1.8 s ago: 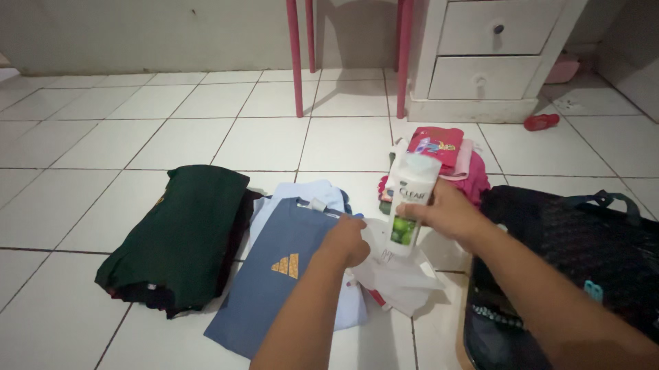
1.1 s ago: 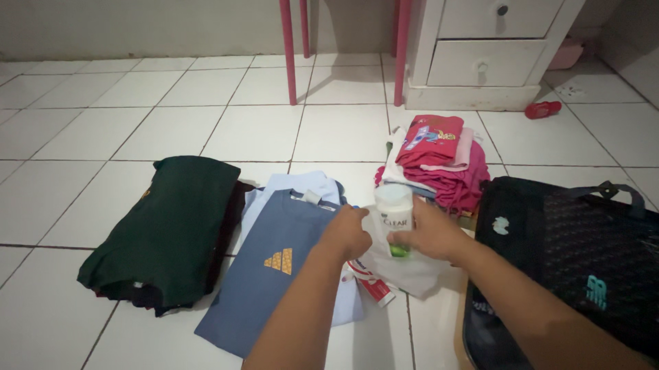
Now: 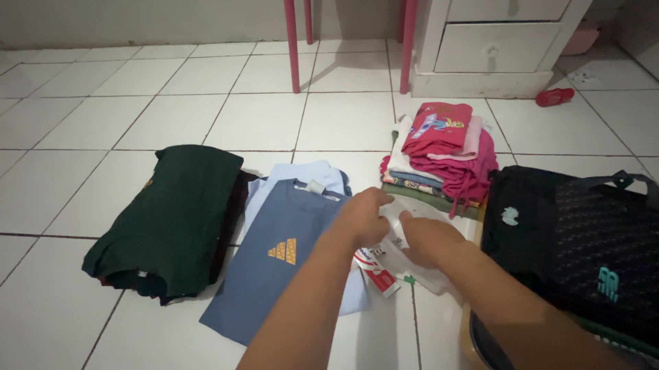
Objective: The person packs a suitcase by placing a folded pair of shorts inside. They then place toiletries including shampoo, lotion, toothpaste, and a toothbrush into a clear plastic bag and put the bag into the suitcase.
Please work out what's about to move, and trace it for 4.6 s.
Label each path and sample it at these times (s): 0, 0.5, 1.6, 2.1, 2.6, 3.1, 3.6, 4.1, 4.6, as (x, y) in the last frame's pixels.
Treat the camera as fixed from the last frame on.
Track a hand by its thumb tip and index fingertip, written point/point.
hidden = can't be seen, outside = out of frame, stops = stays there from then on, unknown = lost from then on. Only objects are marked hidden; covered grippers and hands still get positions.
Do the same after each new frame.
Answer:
white Clear shampoo bottle: (397, 226) hidden hidden (343, 204) (333, 215) (334, 216) (331, 218) (320, 220) (322, 220)
translucent plastic bag: (414, 247) (406, 239) (382, 216) (344, 190) (334, 200) (342, 203) (338, 203) (328, 209) (325, 210)
left hand: (380, 220)/(389, 199) (387, 220)/(393, 197) (357, 196)/(357, 180) (305, 206)/(308, 170) (301, 214)/(296, 185) (311, 220)/(304, 183) (303, 212)/(295, 183) (292, 229)/(286, 195) (292, 235)/(287, 198)
right hand: (405, 252)/(407, 224) (410, 251)/(394, 226) (400, 214)/(404, 217) (381, 223)/(366, 215) (378, 219)/(356, 201) (403, 195)/(405, 183) (387, 228)/(391, 213) (376, 236)/(383, 216) (365, 246)/(382, 238)

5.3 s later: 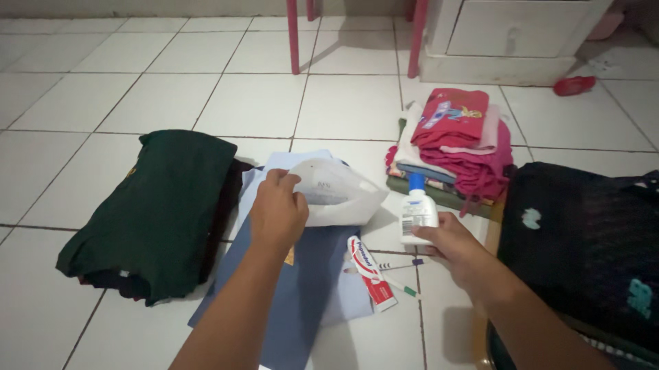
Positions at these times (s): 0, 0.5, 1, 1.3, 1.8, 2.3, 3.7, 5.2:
translucent plastic bag: (336, 192) (348, 192) (346, 194) (343, 194) (342, 196) (342, 201) (337, 225) (328, 221)
white lotion bottle with blue cap: (418, 213) (437, 208) (448, 203) (446, 202) (439, 200) (434, 195) (371, 196) (337, 203)
left hand: (297, 195)/(297, 180) (303, 189)/(303, 169) (309, 201)/(309, 195) (309, 205)/(306, 200) (307, 211)/(304, 205) (304, 222)/(302, 210) (299, 242)/(314, 204) (303, 229)/(314, 189)
right hand: (413, 229)/(420, 219) (429, 224)/(428, 206) (434, 221)/(435, 199) (430, 215)/(432, 193) (422, 211)/(423, 191) (417, 209)/(419, 181) (364, 216)/(374, 171) (352, 218)/(355, 189)

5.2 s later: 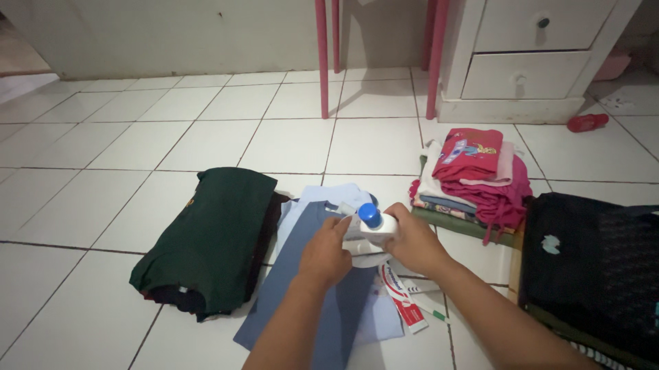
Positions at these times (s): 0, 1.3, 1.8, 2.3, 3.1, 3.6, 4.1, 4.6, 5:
translucent plastic bag: (362, 247) (364, 241) (361, 238) (362, 238) (363, 237) (362, 237) (361, 237) (362, 232) (369, 233)
white lotion bottle with blue cap: (374, 225) (369, 233) (363, 233) (360, 234) (360, 234) (358, 234) (358, 233) (354, 232) (368, 230)
left hand: (340, 253)/(349, 218) (341, 242)/(346, 213) (339, 241)/(344, 215) (341, 239)/(344, 214) (342, 240)/(345, 214) (340, 239)/(342, 214) stops
right hand: (384, 244)/(387, 217) (389, 245)/(381, 224) (389, 242)/(372, 224) (387, 246)/(375, 231) (387, 244)/(373, 229) (385, 247)/(365, 223) (380, 236)/(369, 218) (378, 243)/(364, 232) (401, 248)/(393, 245)

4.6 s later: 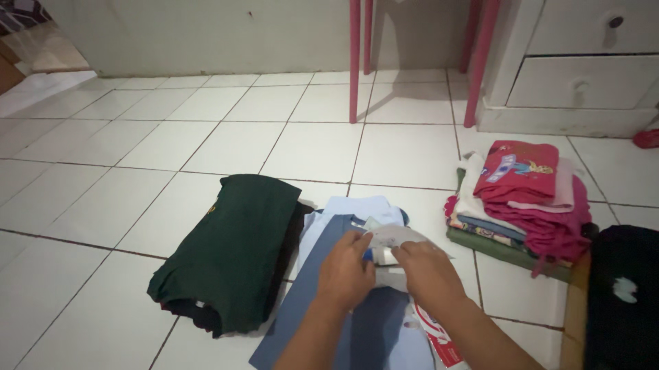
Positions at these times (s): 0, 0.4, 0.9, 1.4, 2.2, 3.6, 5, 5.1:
translucent plastic bag: (394, 257) (402, 258) (414, 272) (426, 289) (450, 298) (485, 311) (493, 302) (493, 303)
white lotion bottle with blue cap: (384, 256) (401, 255) (420, 267) hidden hidden hidden (503, 296) (503, 295)
left hand: (369, 262)/(371, 234) (368, 259)/(372, 238) (380, 253)/(386, 238) (394, 260)/(402, 249) (413, 264)/(420, 256) (446, 273)/(453, 264) (448, 278)/(461, 259) (447, 277)/(460, 257)
right hand: (411, 270)/(396, 256) (437, 278)/(428, 273) (462, 281)/(450, 280) (481, 300)/(474, 299) (509, 312)/(496, 307) (540, 324)/(538, 320) (550, 317)/(540, 305) (553, 318)/(541, 306)

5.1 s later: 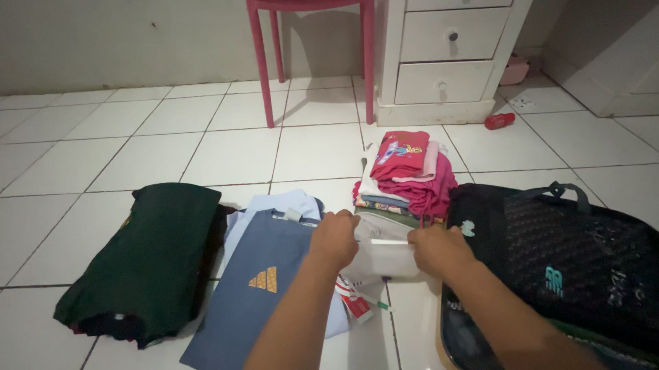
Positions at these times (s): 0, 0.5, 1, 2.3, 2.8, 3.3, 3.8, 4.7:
translucent plastic bag: (383, 251) (366, 231) (347, 234) (342, 221) (347, 216) (387, 211) (375, 238) (369, 241)
white lotion bottle with blue cap: (389, 244) (370, 227) (347, 229) (334, 222) (339, 217) (384, 217) (363, 238) (366, 239)
red and white toothpaste tube: (353, 300) (353, 300) (353, 300) (352, 294) (393, 265) (414, 222) (426, 217) (381, 231)
left hand: (348, 238)/(357, 220) (330, 225)/(339, 207) (311, 232)/(314, 215) (321, 241)/(320, 215) (321, 228)/(327, 204) (366, 212)/(376, 186) (340, 252)/(347, 228) (361, 274)/(356, 237)
right hand: (422, 252)/(415, 247) (406, 240)/(396, 236) (388, 246)/(375, 227) (353, 300)/(361, 289) (399, 271)/(397, 258) (411, 242)/(411, 226) (421, 234)/(423, 223) (384, 243)/(388, 234)

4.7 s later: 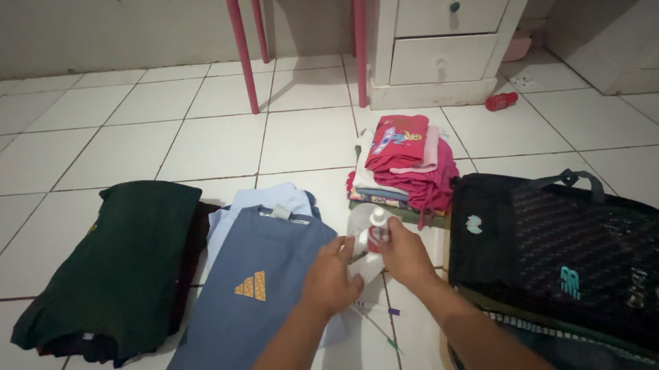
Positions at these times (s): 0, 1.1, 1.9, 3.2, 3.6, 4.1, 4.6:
translucent plastic bag: (366, 242) (370, 255) (369, 255) (375, 255) (373, 253) (369, 262) (368, 266)
white lotion bottle with blue cap: (361, 239) (364, 250) (361, 250) (369, 248) (376, 243) (369, 252) (368, 256)
red and white toothpaste tube: (378, 230) (366, 257) (363, 264) (364, 267) (361, 264) (381, 254) (368, 264)
left hand: (357, 279)/(351, 238) (346, 276)/(346, 238) (346, 272)/(350, 239) (348, 268)/(351, 238) (347, 265)/(350, 237) (332, 268)/(329, 265) (335, 262)/(324, 267)
right hand: (381, 242)/(386, 232) (392, 256)/(387, 257) (383, 256)/(377, 252) (376, 273)/(368, 264) (386, 271)/(374, 263) (411, 261)/(392, 254) (400, 276)/(401, 273)

